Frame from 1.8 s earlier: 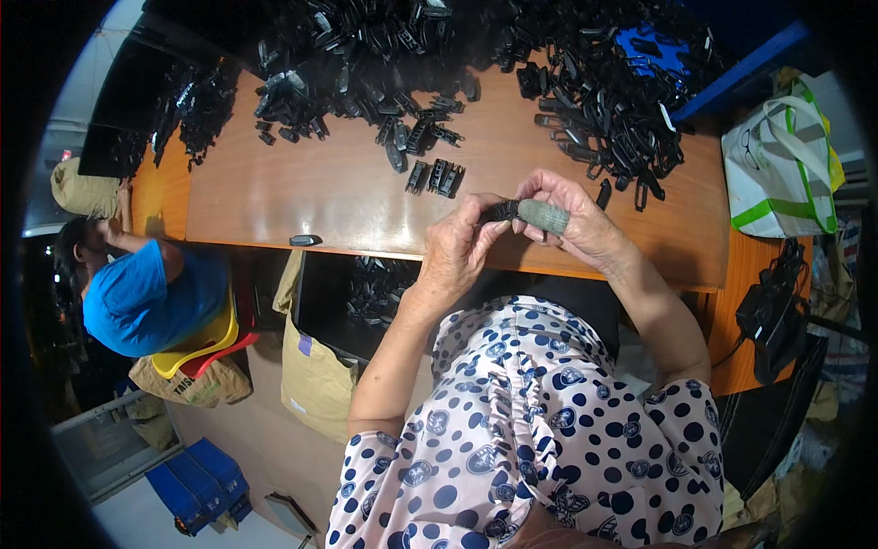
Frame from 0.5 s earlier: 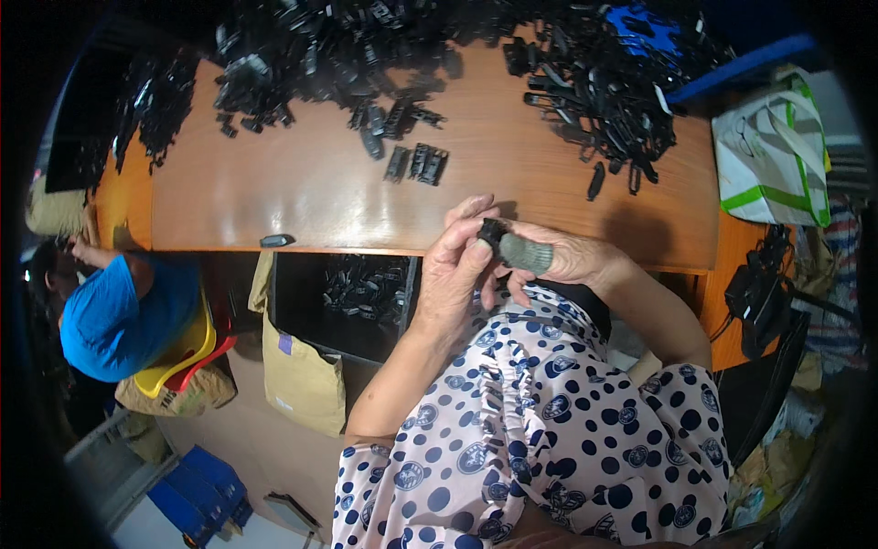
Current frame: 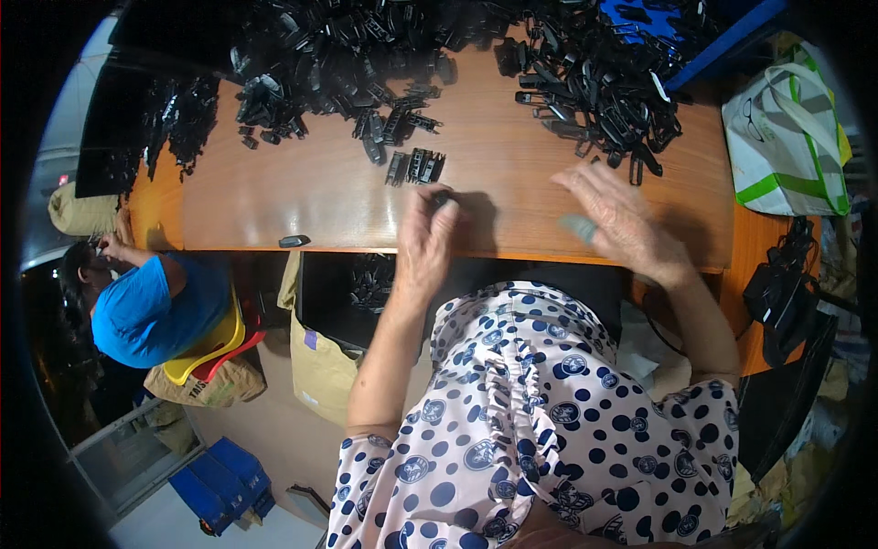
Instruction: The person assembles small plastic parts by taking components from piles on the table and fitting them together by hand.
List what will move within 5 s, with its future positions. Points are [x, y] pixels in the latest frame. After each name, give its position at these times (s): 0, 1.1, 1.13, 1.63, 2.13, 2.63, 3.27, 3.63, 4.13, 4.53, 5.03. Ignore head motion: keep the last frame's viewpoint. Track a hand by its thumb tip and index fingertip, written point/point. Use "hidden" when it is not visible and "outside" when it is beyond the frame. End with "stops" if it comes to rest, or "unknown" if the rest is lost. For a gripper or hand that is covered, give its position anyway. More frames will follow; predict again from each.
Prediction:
black plastic buckle body: [434, 167] [489, 216] [489, 217] [490, 218] [461, 247] [426, 292] [429, 299] [428, 314] [439, 280] [447, 280] [443, 312]
black plastic loop clip: hidden [509, 214] [508, 215] [501, 217] [465, 247] [430, 296] [433, 301] [431, 314] [439, 276] [444, 279] [443, 307]
left hand: [453, 204]/[454, 194] [490, 228]/[487, 208] [491, 227]/[488, 208] [495, 231]/[492, 211] [473, 260]/[468, 238] [439, 296]/[446, 280] [441, 307]/[446, 290] [432, 318]/[443, 307] [435, 302]/[436, 289] [439, 292]/[430, 271] [460, 318]/[455, 297]
right hand: [570, 230]/[555, 192] [524, 216]/[514, 202] [523, 218]/[513, 204] [516, 221]/[506, 209] [497, 251]/[467, 247] [436, 301]/[439, 315] [441, 310]/[424, 307] [442, 323]/[434, 327] [442, 293]/[436, 267] [452, 279]/[441, 271] [455, 334]/[447, 317]

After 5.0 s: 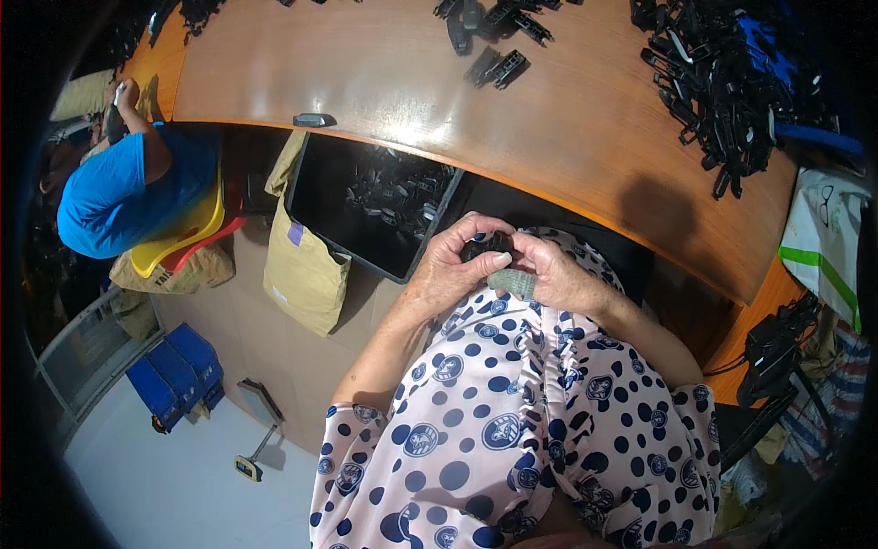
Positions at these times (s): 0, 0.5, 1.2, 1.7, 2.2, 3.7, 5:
black plastic buckle body: [488, 247] [486, 262] [496, 257] [447, 237] hidden hidden hidden
black plastic loop clip: [498, 244] [495, 258] [503, 253] [453, 241] hidden hidden hidden
black plastic buckle body: [483, 67] [483, 67] [483, 67] [483, 67] [483, 67] [560, 147] [600, 177]
black plastic loop clip: hidden hidden hidden hidden hidden [584, 152] [608, 193]
left hand: [511, 262]/[508, 235] [508, 267]/[503, 251] [524, 292]/[511, 240] [440, 234]/[444, 226] [456, 101]/[456, 75] [569, 164]/[562, 141] [602, 197]/[611, 173]
right hand: [496, 277]/[486, 252] [499, 299]/[493, 261] [499, 284]/[492, 251] [466, 254]/[451, 229] [683, 126]/[680, 93] [602, 158]/[591, 144] [620, 203]/[566, 195]

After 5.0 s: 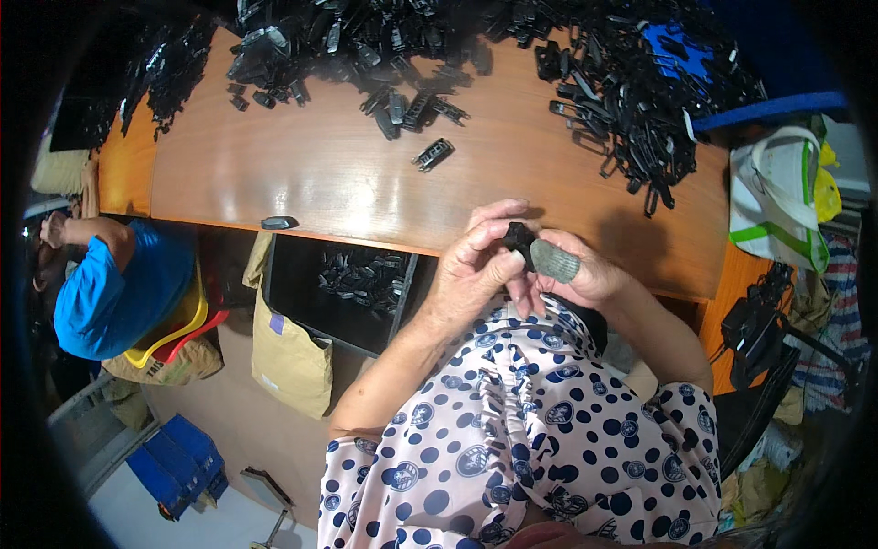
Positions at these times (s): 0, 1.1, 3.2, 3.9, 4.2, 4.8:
black plastic buckle body: [434, 154] [482, 208] hidden hidden hidden hidden
black plastic buckle body: hidden hidden [412, 160] [478, 154] [508, 186] [526, 247]
black plastic loop clip: hidden hidden hidden [538, 161] [542, 185] [537, 243]
left hand: [518, 256]/[529, 230] [491, 222]/[482, 202] [448, 170]/[452, 155] [479, 172]/[474, 146] [508, 205]/[505, 178] [515, 253]/[521, 237]
right hand: [539, 256]/[496, 258] [537, 209]/[540, 192] [535, 193]/[538, 162] [564, 167]/[557, 146] [567, 200]/[566, 179] [554, 241]/[551, 228]

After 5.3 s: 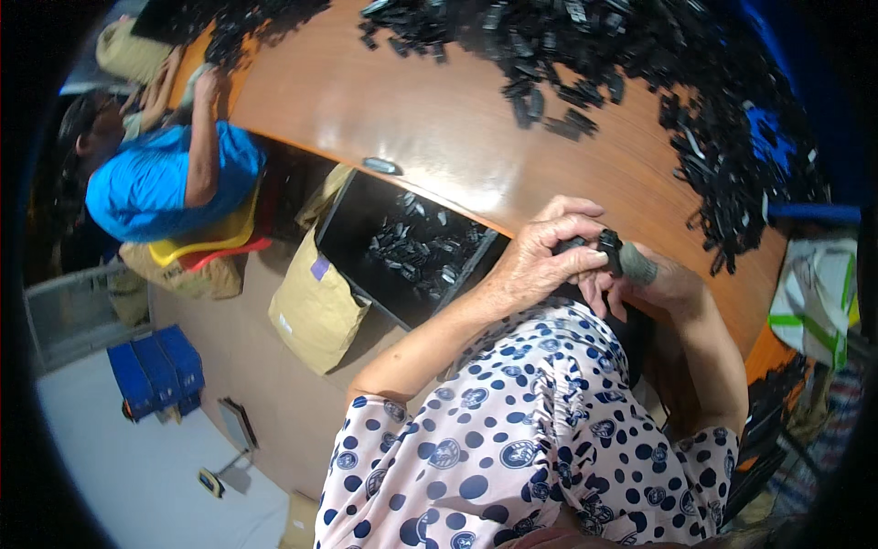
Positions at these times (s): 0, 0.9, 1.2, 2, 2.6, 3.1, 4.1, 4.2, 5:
black plastic buckle body: [605, 244] [381, 213] hidden hidden hidden hidden hidden hidden hidden
black plastic loop clip: [613, 255] [384, 217] hidden hidden hidden hidden hidden hidden hidden
black plastic buckle body: [562, 129] [562, 129] [562, 129] [575, 173] [588, 199] [607, 212] [615, 228] [614, 231] [642, 200]
black plastic loop clip: hidden hidden hidden hidden [679, 155] [637, 214] [627, 232] [624, 234] [652, 206]
left hand: [597, 260]/[602, 239] [391, 216]/[379, 201] [523, 156]/[533, 136] [589, 188]/[581, 169] [604, 216]/[599, 198] [611, 227]/[610, 207] [616, 237]/[615, 218] [618, 241]/[618, 223] [655, 208]/[662, 198]
right hand: [618, 266]/[585, 265] [627, 209]/[625, 189] [705, 161]/[702, 147] [701, 188]/[703, 173] [691, 170]/[683, 150] [654, 215]/[644, 206] [637, 235]/[628, 223] [633, 240]/[627, 227] [665, 220]/[627, 221]

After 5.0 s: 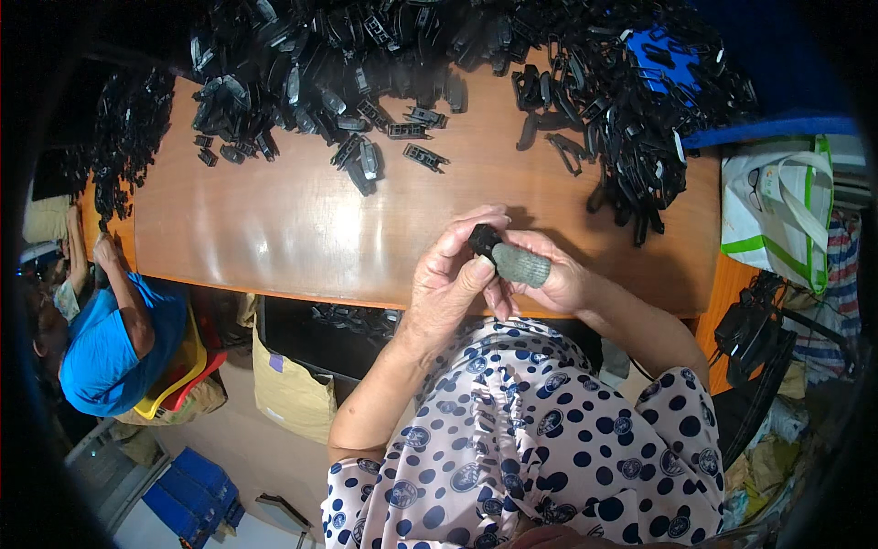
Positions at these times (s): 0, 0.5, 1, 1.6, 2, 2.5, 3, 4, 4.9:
black plastic buckle body: [425, 158] [425, 158] [436, 169] [486, 263] [498, 291] [497, 288] [496, 275] [500, 151] [491, 201]
black plastic loop clip: hidden hidden [524, 176] [516, 278] [515, 285] [507, 285] [504, 273] [501, 150] [490, 204]
black plastic buckle body: [406, 130] [406, 130] [406, 130] [406, 130] [406, 130] [406, 130] [406, 130] [406, 130] [518, 161]
left hand: [488, 259]/[503, 232] [385, 162]/[382, 152] [432, 188]/[426, 163] [490, 276]/[487, 244] [497, 298]/[498, 277] [505, 301]/[502, 278] [505, 292]/[497, 272] [510, 155]/[514, 145] [515, 180]/[521, 150]
right hand: [512, 261]/[475, 269] [541, 143]/[519, 127] [538, 177]/[537, 154] [541, 279]/[538, 256] [529, 287]/[533, 266] [529, 287]/[511, 280] [522, 274]/[511, 274] [565, 167]/[567, 143] [588, 153]/[581, 136]

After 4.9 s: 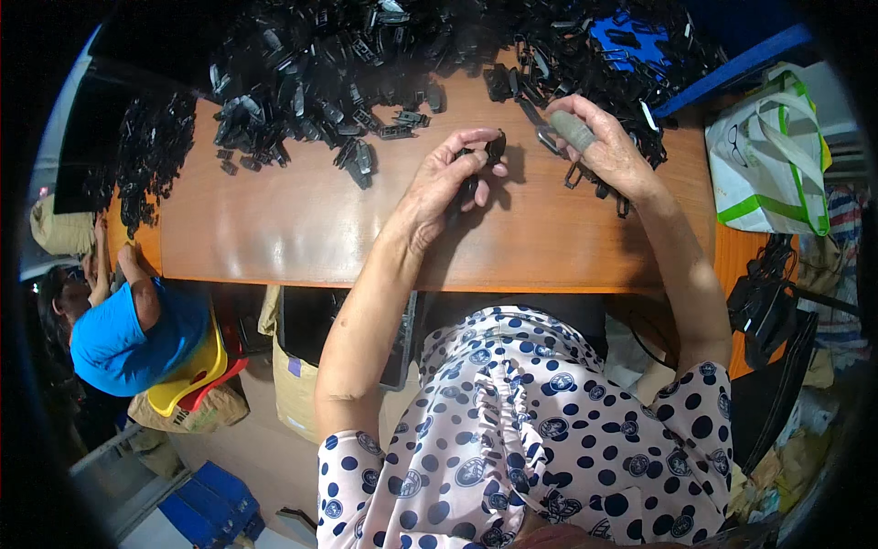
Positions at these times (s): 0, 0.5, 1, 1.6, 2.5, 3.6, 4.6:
black plastic buckle body: [469, 183] [456, 220] hidden hidden hidden hidden hidden
black plastic loop clip: [469, 185] [457, 222] hidden hidden hidden hidden hidden
black plastic buckle body: [494, 147] [496, 204] [494, 249] [485, 261] [325, 326] hidden hidden
black plastic loop clip: [547, 121] [515, 205] [509, 247] [494, 259] [325, 326] hidden hidden
black plastic buckle body: [435, 97] [435, 97] [435, 97] [435, 97] [435, 97] hidden [429, 177]
left hand: [488, 160]/[494, 136] [497, 219]/[485, 195] [496, 263]/[488, 248] [493, 275]/[483, 260] [332, 333]/[322, 321] [446, 107]/[441, 93] [422, 183]/[421, 156]
right hand: [553, 128]/[548, 117] [529, 201]/[518, 189] [521, 252]/[508, 237] [499, 259]/[497, 253] [472, 152]/[459, 109] [555, 116]/[541, 105] [504, 152]/[507, 139]

